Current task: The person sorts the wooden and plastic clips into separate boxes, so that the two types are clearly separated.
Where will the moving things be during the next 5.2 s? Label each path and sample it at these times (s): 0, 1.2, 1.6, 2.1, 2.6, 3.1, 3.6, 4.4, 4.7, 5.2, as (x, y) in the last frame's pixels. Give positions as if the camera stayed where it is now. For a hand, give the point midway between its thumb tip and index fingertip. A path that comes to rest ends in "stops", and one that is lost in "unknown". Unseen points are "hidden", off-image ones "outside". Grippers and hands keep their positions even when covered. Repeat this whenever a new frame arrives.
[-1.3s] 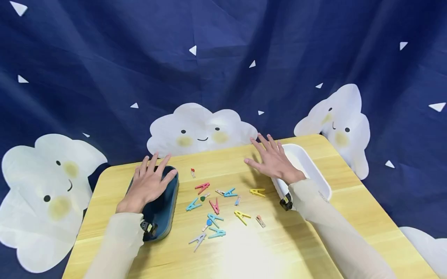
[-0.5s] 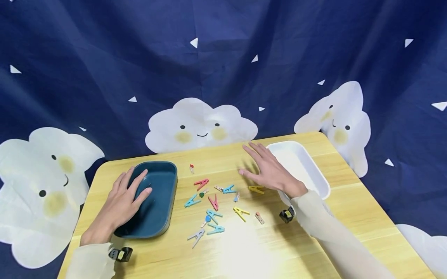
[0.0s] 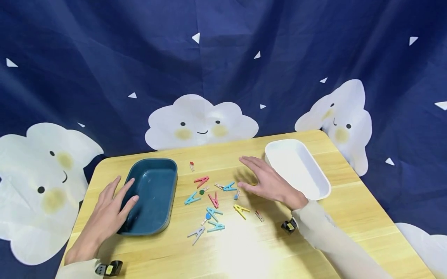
yellow plastic clothespin: (240, 210) (240, 210) (240, 210) (240, 209) (236, 208) (226, 203) (209, 188) (181, 179) (175, 178) (163, 179)
left hand: (133, 188) (127, 203) (128, 205) (127, 207) (128, 208) stops
right hand: (238, 172) (235, 205) (238, 212) (241, 215) (237, 213) (225, 208) (208, 191) (182, 183) (174, 182) (164, 182)

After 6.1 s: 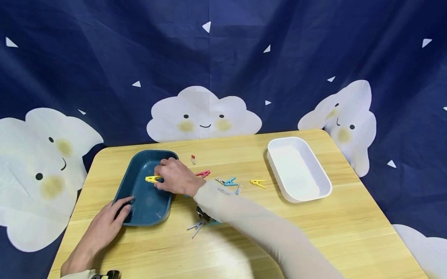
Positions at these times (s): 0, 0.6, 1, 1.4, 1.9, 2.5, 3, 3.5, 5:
yellow plastic clothespin: (153, 179) (152, 181) (151, 184) (154, 189) stops
light blue plastic clothespin: (213, 206) (213, 206) (213, 206) (213, 206) (213, 206) (213, 206) (213, 206) (213, 207) (167, 176)
right hand: (153, 182) (151, 183) (151, 185) (150, 189) (159, 184) (207, 187) (217, 205) (217, 210) (171, 174)

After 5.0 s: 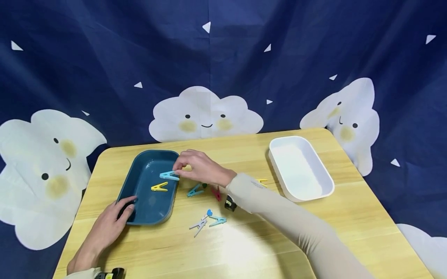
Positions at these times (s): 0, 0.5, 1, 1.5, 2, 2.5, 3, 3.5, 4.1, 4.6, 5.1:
light blue plastic clothespin: (168, 176) (155, 174) (150, 175) (151, 178) (157, 182) (162, 173) stops
light blue plastic clothespin: (219, 221) (219, 221) (219, 221) (219, 221) (219, 221) (219, 221) (219, 221) (219, 221) (219, 220) (211, 216) (193, 198)
right hand: (173, 174) (158, 173) (153, 174) (153, 176) (155, 179) (161, 176) (194, 202) (213, 219) (217, 224) (210, 219) (191, 200)

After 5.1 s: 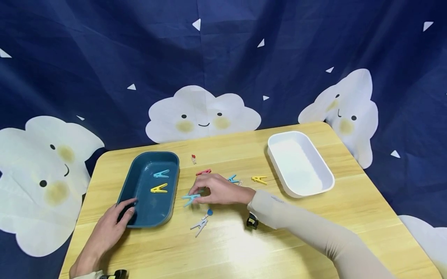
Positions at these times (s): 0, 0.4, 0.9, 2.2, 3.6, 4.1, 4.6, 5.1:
light blue plastic clothespin: (191, 198) (176, 192) (164, 189) (155, 195) (162, 197) stops
pale lavender plastic clothespin: (200, 226) (200, 226) (200, 226) (200, 226) (200, 226) (200, 225) (194, 223) (184, 209)
right hand: (190, 201) (175, 195) (161, 191) (152, 197) (197, 225) (200, 228) (194, 226) (185, 212)

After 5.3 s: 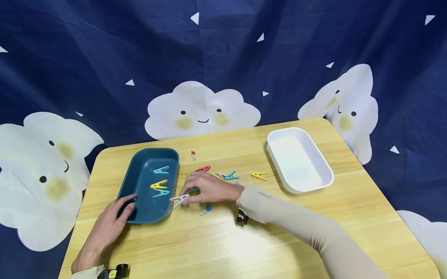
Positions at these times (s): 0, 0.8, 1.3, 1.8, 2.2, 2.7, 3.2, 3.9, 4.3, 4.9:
pale lavender plastic clothespin: (180, 199) (162, 181) (153, 179) (152, 182) (153, 185) (154, 187) stops
red plastic clothespin: (204, 169) (204, 169) (204, 169) (204, 169) (204, 169) (204, 169) (204, 169) (204, 169) (202, 169) (192, 166)
right hand: (181, 202) (162, 184) (153, 182) (151, 184) (152, 187) (150, 184) (179, 169) (203, 170) (202, 170) (191, 167)

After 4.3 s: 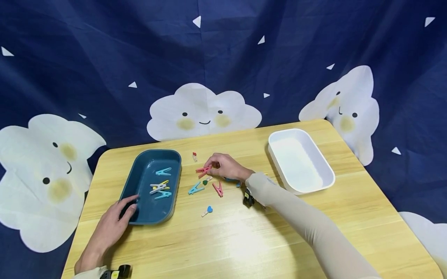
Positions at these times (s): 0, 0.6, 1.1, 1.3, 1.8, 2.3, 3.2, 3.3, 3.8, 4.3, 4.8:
red plastic clothespin: (204, 170) (193, 167) (173, 172) (166, 173) (157, 178) (156, 184) stops
right hand: (204, 172) (193, 168) (173, 174) (166, 175) (158, 179) (155, 185) (163, 178) (167, 178) (185, 187) (194, 190) (191, 189)

